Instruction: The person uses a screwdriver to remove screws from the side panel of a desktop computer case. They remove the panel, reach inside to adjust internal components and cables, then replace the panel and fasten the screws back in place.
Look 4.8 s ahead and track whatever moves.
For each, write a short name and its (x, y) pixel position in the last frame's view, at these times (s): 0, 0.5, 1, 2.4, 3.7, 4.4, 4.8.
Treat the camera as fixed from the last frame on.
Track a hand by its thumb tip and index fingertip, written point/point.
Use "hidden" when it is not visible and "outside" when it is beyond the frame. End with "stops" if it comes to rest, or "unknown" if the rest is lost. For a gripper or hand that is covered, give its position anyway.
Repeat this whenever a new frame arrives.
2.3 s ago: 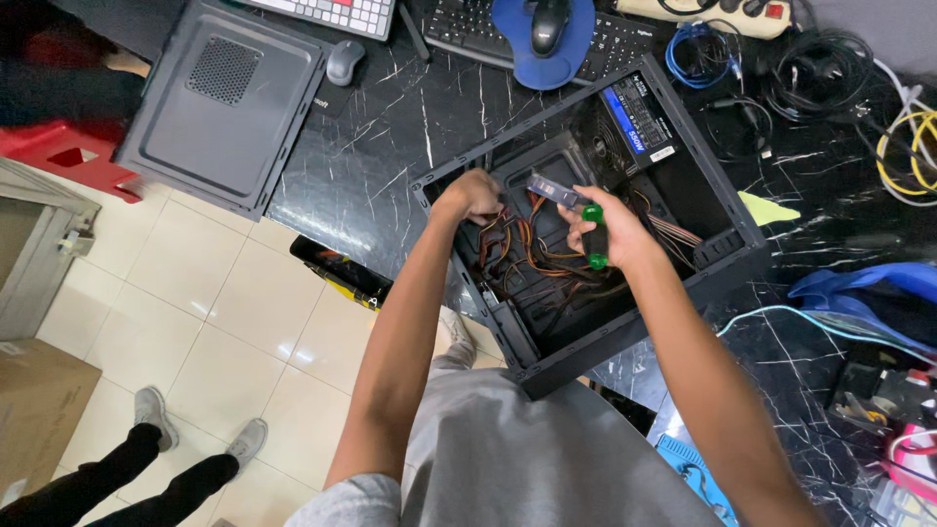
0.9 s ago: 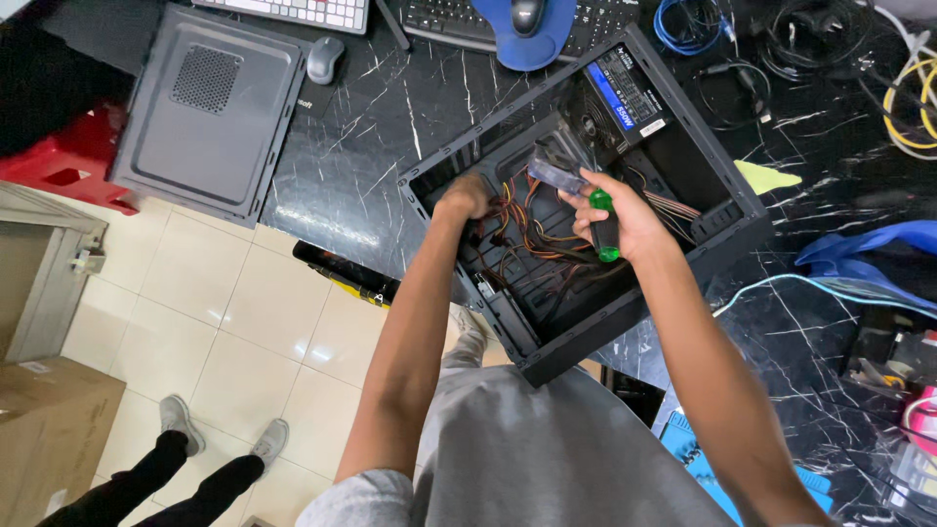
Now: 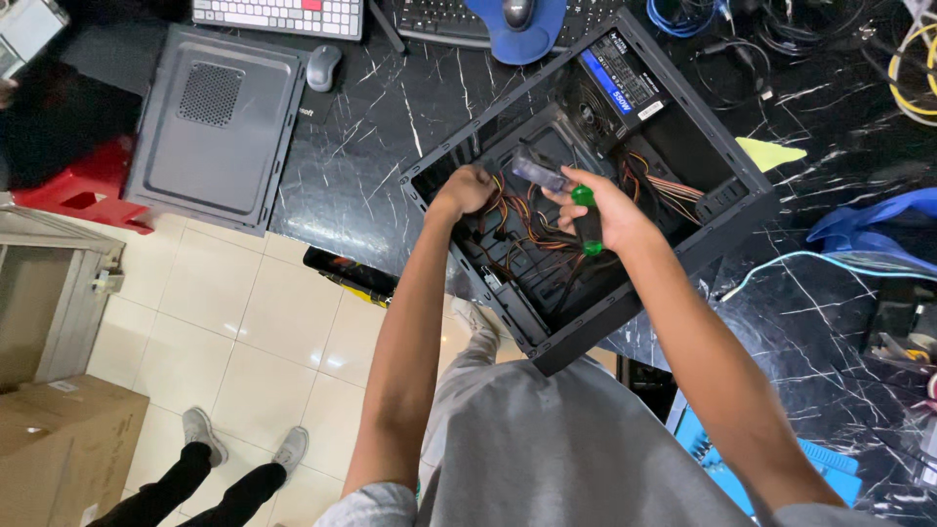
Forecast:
black desktop computer case: (586, 193) (586, 193) (586, 193) (588, 213) (676, 168) (674, 183) (681, 190)
green and black screwdriver: (587, 224) (587, 217) (589, 234) (739, 226) (801, 303) (757, 336) (819, 257)
small graphics card: (542, 165) (541, 155) (535, 183) (572, 185) stops
left hand: (493, 184)/(491, 184) (494, 177)/(504, 179) (480, 178)/(480, 175) (565, 69)/(553, 70) (487, 195)/(483, 161) (510, 45)/outside (527, 132)/(505, 81)
right hand: (561, 165)/(566, 184) (567, 153)/(557, 175) (552, 179)/(566, 194) (691, 231)/(744, 243) (796, 256)/(853, 271) (753, 286)/(830, 299) (817, 208)/(865, 204)

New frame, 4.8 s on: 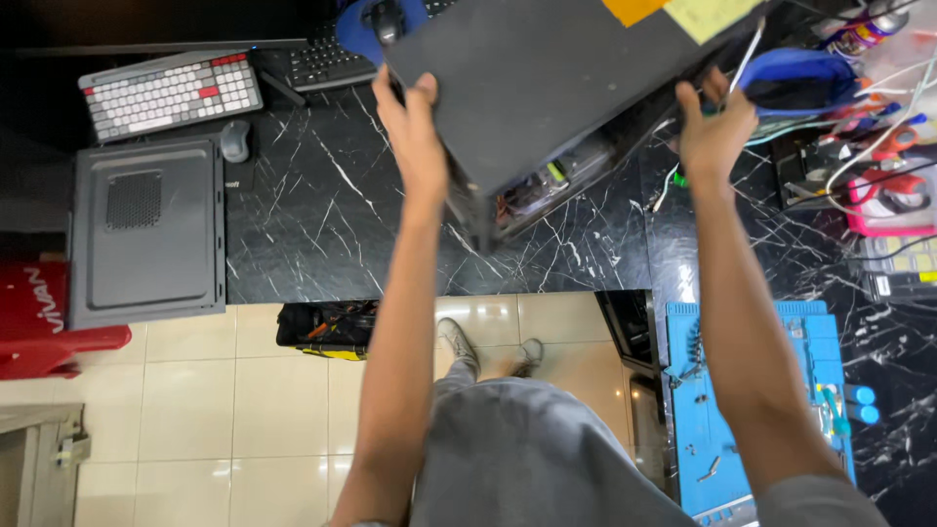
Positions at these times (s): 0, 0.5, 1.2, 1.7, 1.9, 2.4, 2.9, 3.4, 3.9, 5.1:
black desktop computer case: (564, 95) (540, 122) (532, 140) (541, 93) stops
green and black screwdriver: (700, 124) (651, 168) (514, 308) (481, 324) (486, 313) (478, 300) (492, 292) (500, 293) (505, 295) (482, 281)
left hand: (421, 85)/(391, 61) (426, 169)/(423, 159) (427, 153)/(432, 184) (435, 161)/(435, 172) (419, 152)/(434, 201) (427, 152)/(444, 190) (422, 158)/(439, 195) (431, 162)/(431, 165) (435, 167)/(432, 173) (415, 156)/(440, 192)
right hand: (679, 86)/(711, 69) (644, 113)/(636, 116) (497, 283)/(501, 273) (456, 305)/(465, 290) (463, 292)/(469, 280) (449, 284)/(453, 271) (461, 276)/(463, 263) (471, 273)/(473, 265) (476, 278)/(480, 267) (449, 265)/(450, 258)

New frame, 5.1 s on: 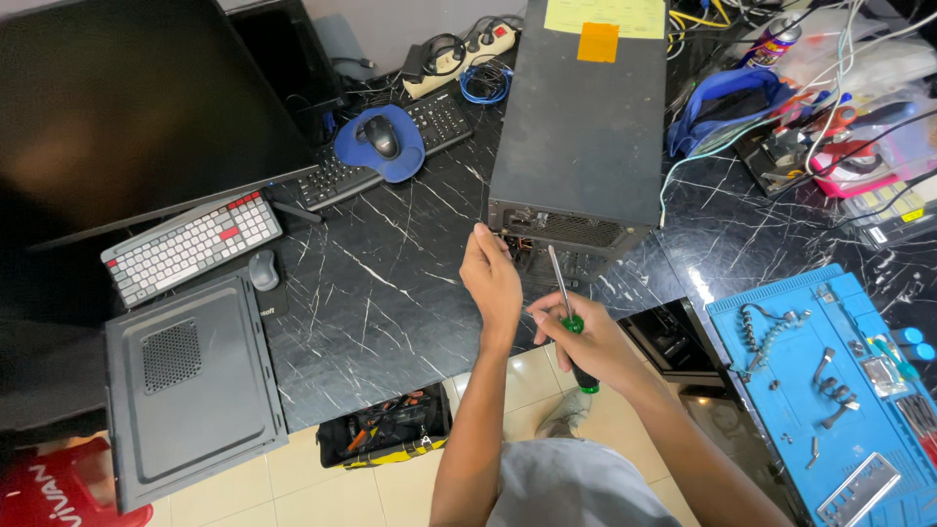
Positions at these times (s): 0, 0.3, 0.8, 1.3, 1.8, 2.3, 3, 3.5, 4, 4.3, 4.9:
green and black screwdriver: (572, 324) (603, 319) (803, 396) (815, 485) (841, 413) (749, 395) (589, 370) (634, 275) (650, 266) stops
left hand: (478, 232)/(505, 256) (535, 265)/(545, 296) (728, 336)/(706, 373) (735, 435)/(701, 441) (737, 422)/(731, 405) (618, 345)/(610, 354) (497, 299)/(500, 303) (477, 282)/(486, 287) stops
right hand: (539, 318)/(533, 312) (565, 303)/(561, 290) (742, 355)/(739, 353) (765, 449)/(765, 453) (780, 406)/(788, 401) (709, 378)/(726, 372) (577, 351)/(579, 346) (618, 279)/(642, 261) (620, 285)/(649, 262) (561, 328)/(568, 299) (530, 322)/(529, 308)

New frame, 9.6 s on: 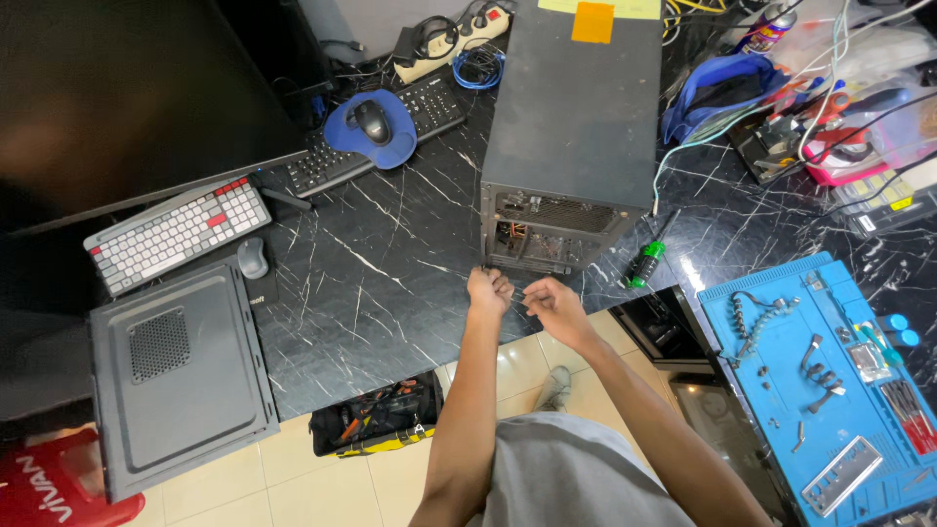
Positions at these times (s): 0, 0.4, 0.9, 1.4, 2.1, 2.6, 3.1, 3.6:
left hand: (479, 269)/(489, 274) (478, 266)/(488, 281) (607, 301)/(610, 312) (699, 385)/(693, 407) (678, 343)/(665, 367) (612, 285)/(605, 288) (482, 230)/(468, 212) (485, 237)/(485, 230)
right hand: (531, 303)/(525, 293) (524, 300)/(520, 290) (604, 310)/(604, 315) (705, 385)/(713, 386) (779, 371)/(782, 377) (666, 263)/(673, 256) (492, 246)/(500, 240) (470, 231)/(483, 238)

